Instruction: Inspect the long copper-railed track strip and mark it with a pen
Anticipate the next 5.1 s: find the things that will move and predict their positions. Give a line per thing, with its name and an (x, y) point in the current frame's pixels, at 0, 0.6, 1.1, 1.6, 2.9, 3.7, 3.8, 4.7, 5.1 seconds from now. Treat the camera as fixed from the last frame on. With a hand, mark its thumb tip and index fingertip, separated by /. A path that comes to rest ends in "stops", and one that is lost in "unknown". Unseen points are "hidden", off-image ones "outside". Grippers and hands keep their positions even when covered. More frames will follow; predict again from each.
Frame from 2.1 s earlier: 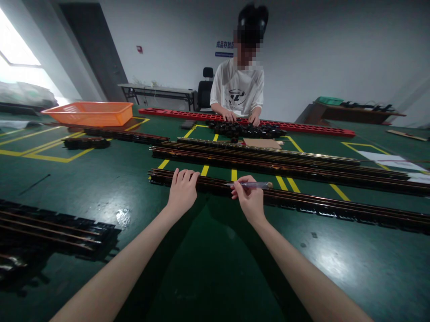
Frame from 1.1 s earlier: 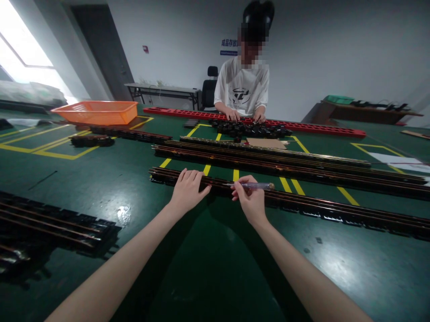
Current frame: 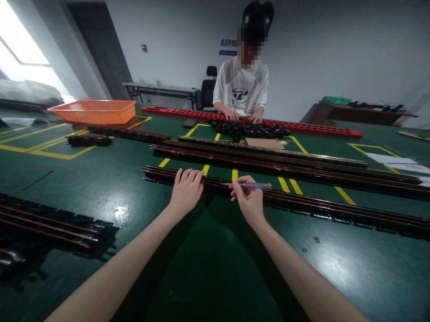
long black copper-railed track strip: (333, 209) (325, 208) (325, 208) (325, 208) (322, 209) (323, 209) (323, 209) (323, 210) (316, 208)
left hand: (200, 182)/(203, 174) (195, 182)/(203, 174) (194, 183)/(204, 174) (208, 188)/(207, 176) (208, 184)/(208, 177) (209, 184)/(208, 177) (209, 184)/(208, 177) (205, 183)/(208, 177) (202, 182)/(208, 176)

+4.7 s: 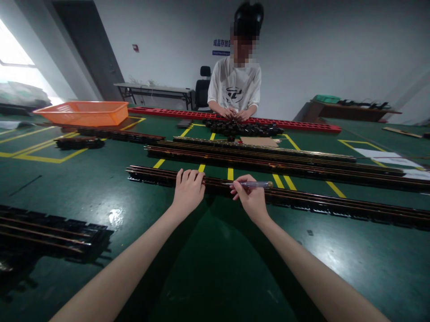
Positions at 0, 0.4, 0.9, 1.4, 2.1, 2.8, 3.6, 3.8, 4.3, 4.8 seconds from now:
long black copper-railed track strip: (314, 203) (308, 202) (306, 201) (306, 201) (306, 201) (302, 199) (300, 199) (300, 199) (295, 197) (291, 197)
left hand: (201, 182)/(204, 176) (198, 182)/(203, 175) (198, 182)/(204, 176) (197, 182)/(206, 175) (214, 187)/(210, 177) (209, 184)/(208, 176) (208, 184)/(208, 176) (208, 184)/(209, 177) (203, 184)/(209, 176) (200, 183)/(207, 176)

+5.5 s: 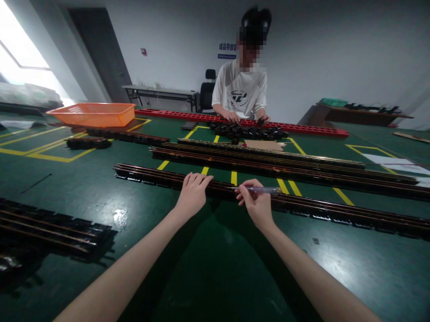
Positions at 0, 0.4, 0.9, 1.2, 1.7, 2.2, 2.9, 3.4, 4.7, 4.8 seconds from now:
long black copper-railed track strip: (293, 203) (293, 204) (293, 204) (293, 204) (291, 203) (288, 202) (287, 202) (282, 201) (278, 201) (278, 201)
left hand: (200, 188)/(213, 179) (213, 190)/(213, 181) (216, 190)/(211, 180) (215, 190)/(212, 179) (213, 189)/(211, 179) (212, 189)/(211, 181) (210, 188)/(213, 179) (205, 187)/(212, 179) (208, 189)/(212, 181) (212, 190)/(212, 181)

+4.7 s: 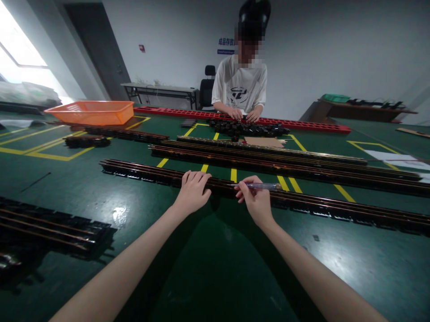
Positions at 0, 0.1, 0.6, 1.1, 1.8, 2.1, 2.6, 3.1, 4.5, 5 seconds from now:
long black copper-railed track strip: (278, 198) (278, 198) (278, 198) (277, 198) (274, 197) (273, 197) (270, 197) (264, 195) (263, 195) (259, 194)
left hand: (207, 186)/(211, 178) (211, 187)/(211, 179) (217, 187)/(209, 178) (214, 186)/(210, 178) (211, 186)/(209, 178) (212, 186)/(209, 178) (208, 184)/(209, 175) (201, 184)/(209, 176) (216, 188)/(213, 180) (212, 186)/(212, 177)

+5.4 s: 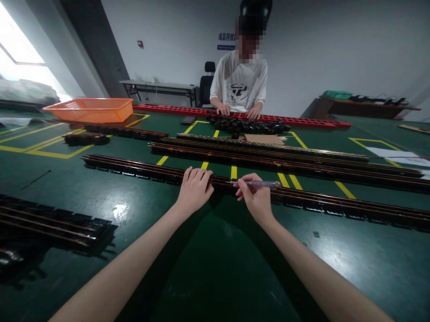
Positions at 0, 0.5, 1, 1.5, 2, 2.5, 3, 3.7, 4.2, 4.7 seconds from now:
long black copper-railed track strip: (257, 191) (257, 191) (257, 191) (255, 190) (250, 190) (246, 188) (246, 189) (246, 189) (244, 189) (241, 188)
left hand: (210, 183)/(212, 174) (208, 182)/(212, 173) (210, 183)/(210, 175) (208, 180)/(210, 175) (202, 179)/(210, 173) (201, 180)/(209, 173) (202, 182)/(211, 175) (216, 185)/(211, 176) (214, 184)/(209, 175) (211, 183)/(210, 175)

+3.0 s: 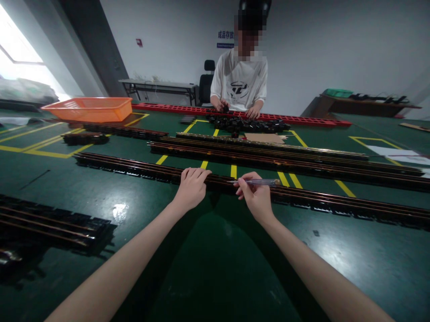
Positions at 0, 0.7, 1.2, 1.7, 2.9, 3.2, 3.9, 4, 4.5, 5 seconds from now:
long black copper-railed track strip: (245, 188) (245, 188) (244, 188) (241, 187) (237, 186) (235, 186) (232, 186) stops
left hand: (201, 181)/(211, 174) (215, 185)/(210, 175) (213, 183)/(209, 174) (211, 182)/(210, 174) (207, 181)/(211, 174) (205, 180)/(211, 174) (202, 181)/(210, 173) stops

